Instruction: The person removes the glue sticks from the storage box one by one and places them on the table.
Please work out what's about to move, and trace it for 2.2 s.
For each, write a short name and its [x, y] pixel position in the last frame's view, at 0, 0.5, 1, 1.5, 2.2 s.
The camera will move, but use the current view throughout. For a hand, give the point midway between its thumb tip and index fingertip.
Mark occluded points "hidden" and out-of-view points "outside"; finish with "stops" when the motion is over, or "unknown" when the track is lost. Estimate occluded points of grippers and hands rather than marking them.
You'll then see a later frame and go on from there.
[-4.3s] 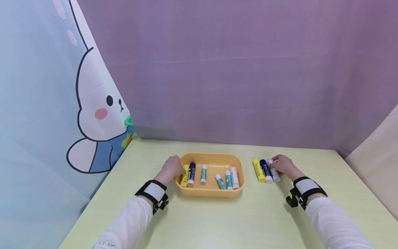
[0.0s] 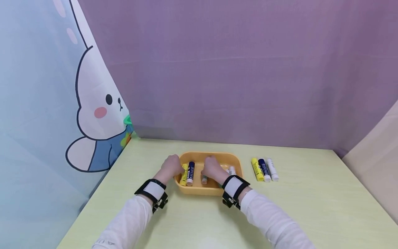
teal and white glue stick: [205, 176] [206, 176] [207, 175] [208, 169] [225, 154]
right hand: [202, 170] [204, 169] [204, 169] [205, 164] [220, 151]

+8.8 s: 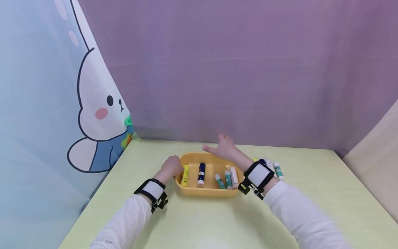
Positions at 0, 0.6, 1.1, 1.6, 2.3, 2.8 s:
navy blue glue stick: [201, 174] [201, 174] [199, 173] [198, 172] [198, 172] [205, 167]

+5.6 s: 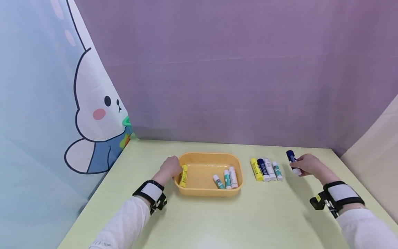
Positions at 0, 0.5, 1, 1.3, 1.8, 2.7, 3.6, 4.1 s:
navy blue glue stick: [294, 163] [290, 171] [290, 173] [289, 172] [285, 171] stops
right hand: [294, 165] [291, 173] [290, 175] [290, 175] [286, 174] [285, 174] [288, 160] [280, 132]

